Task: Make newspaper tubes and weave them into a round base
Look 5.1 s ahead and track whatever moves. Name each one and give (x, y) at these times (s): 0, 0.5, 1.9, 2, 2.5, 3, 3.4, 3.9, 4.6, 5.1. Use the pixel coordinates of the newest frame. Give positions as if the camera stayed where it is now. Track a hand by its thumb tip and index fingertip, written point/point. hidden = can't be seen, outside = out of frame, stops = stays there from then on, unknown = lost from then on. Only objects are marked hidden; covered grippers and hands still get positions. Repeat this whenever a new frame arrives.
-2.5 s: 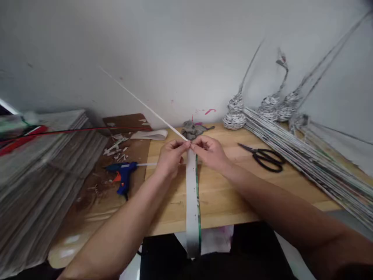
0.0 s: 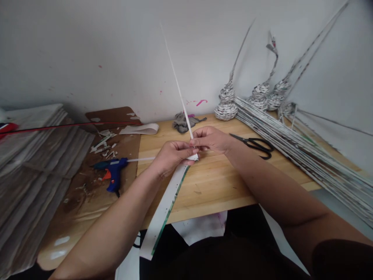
newspaper strip partly rolled into a thin white tube: (192, 135) (178, 132) (173, 132) (173, 132) (174, 131) (173, 133) (181, 133) (190, 133) stops
left hand: (201, 150)/(200, 150) (187, 134)/(184, 135) (173, 129)/(174, 129) (174, 130)/(176, 130) (181, 132)/(180, 134) (180, 133)/(180, 136) (189, 136)/(189, 139) (202, 149)/(201, 147) (203, 151)/(203, 153) (203, 152)/(204, 153)
right hand: (188, 144)/(196, 145) (183, 139)/(186, 142) (185, 135)/(187, 140) (185, 132)/(186, 138) (181, 140)/(184, 145) (183, 144)/(183, 147) (190, 130)/(185, 136) (190, 140)/(188, 145) (188, 141)/(195, 143) (188, 142)/(194, 144)

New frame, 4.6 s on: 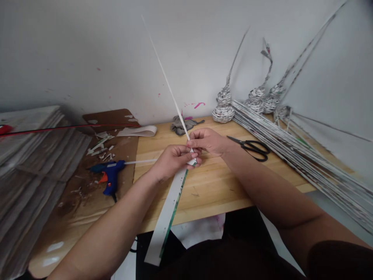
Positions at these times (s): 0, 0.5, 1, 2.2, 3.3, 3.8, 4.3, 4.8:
right hand: (186, 143)/(193, 145) (186, 145)/(192, 146) (186, 145)/(191, 148) (183, 144)/(190, 148) (185, 131)/(181, 137) (183, 147)/(190, 149) stops

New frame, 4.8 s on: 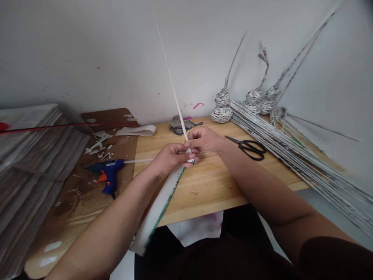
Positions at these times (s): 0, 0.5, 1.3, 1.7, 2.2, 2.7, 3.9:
newspaper strip partly rolled into a thin white tube: (185, 134) (185, 133) (187, 133) (186, 132) (187, 132) (189, 132) (192, 129)
left hand: (198, 156)/(199, 153) (199, 152)/(198, 151) (197, 150)/(196, 150) (199, 152)/(198, 152) (199, 153)/(199, 153) (201, 156)/(200, 156) (202, 158)/(201, 160)

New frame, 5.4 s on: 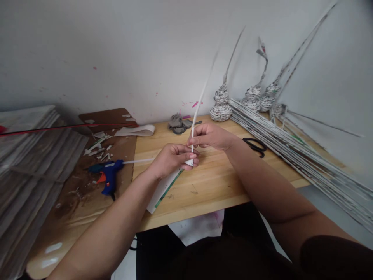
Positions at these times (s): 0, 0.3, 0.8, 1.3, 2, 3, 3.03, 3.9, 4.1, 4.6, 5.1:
newspaper strip partly rolled into a thin white tube: (193, 126) (193, 124) (191, 123) (155, 122) (149, 126) (149, 125) (149, 125) (152, 124) (154, 124) (174, 126) (181, 125)
left hand: (199, 155)/(199, 156) (199, 155)/(199, 156) (200, 156)/(199, 158) (177, 129)/(178, 132) (171, 127)/(172, 131) (169, 126)/(170, 131) (169, 126)/(171, 131) (175, 129)/(175, 132) (177, 130)/(176, 134) (194, 146)/(192, 148) (198, 153)/(197, 155)
right hand: (189, 143)/(191, 145) (189, 141)/(188, 143) (188, 139)/(187, 142) (178, 143)/(181, 135) (176, 136)/(180, 136) (179, 137)/(180, 136) (178, 136)/(180, 136) (177, 137)/(181, 138) (178, 140)/(182, 139) (182, 134)/(173, 142) (183, 139)/(181, 147)

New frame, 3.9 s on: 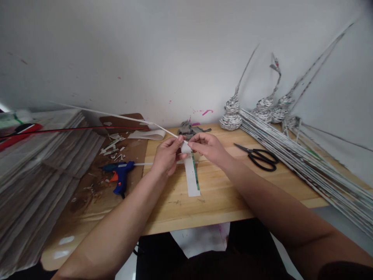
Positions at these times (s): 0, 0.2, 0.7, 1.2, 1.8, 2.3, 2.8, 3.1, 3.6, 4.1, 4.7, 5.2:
newspaper strip partly rolled into a thin white tube: (165, 130) (166, 130) (185, 133) (193, 133) (197, 129) (202, 128) (215, 123) (222, 122) (216, 137) (231, 146) (237, 160) (243, 165)
left hand: (186, 136)/(185, 139) (188, 137)/(186, 140) (204, 153)/(201, 155) (208, 161)/(206, 163) (210, 166)/(210, 168) (207, 163)/(208, 165) (190, 146)/(190, 147) (186, 139)/(190, 143) (187, 138)/(185, 137) (184, 136)/(182, 135) (182, 133)/(180, 139) (179, 132)/(178, 136)
right hand: (188, 143)/(191, 145) (188, 146)/(192, 146) (193, 141)/(183, 148) (194, 147)/(191, 154) (194, 150)/(202, 150) (197, 150)/(202, 148) (193, 142)/(196, 142) (198, 129)/(202, 129) (186, 141)/(187, 142) (190, 142)/(194, 142) (190, 147)/(193, 153) (191, 145)/(196, 151)

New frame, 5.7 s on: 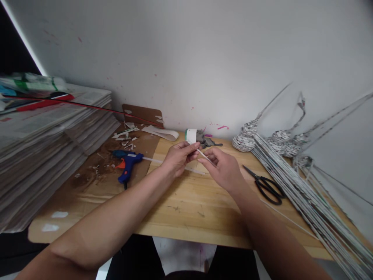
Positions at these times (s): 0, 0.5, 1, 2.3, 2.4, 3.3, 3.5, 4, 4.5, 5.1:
newspaper strip partly rolled into a thin white tube: (262, 202) (271, 209) (270, 209) (272, 210) (271, 208) (274, 213) (272, 209) (285, 224) (262, 200) (274, 215)

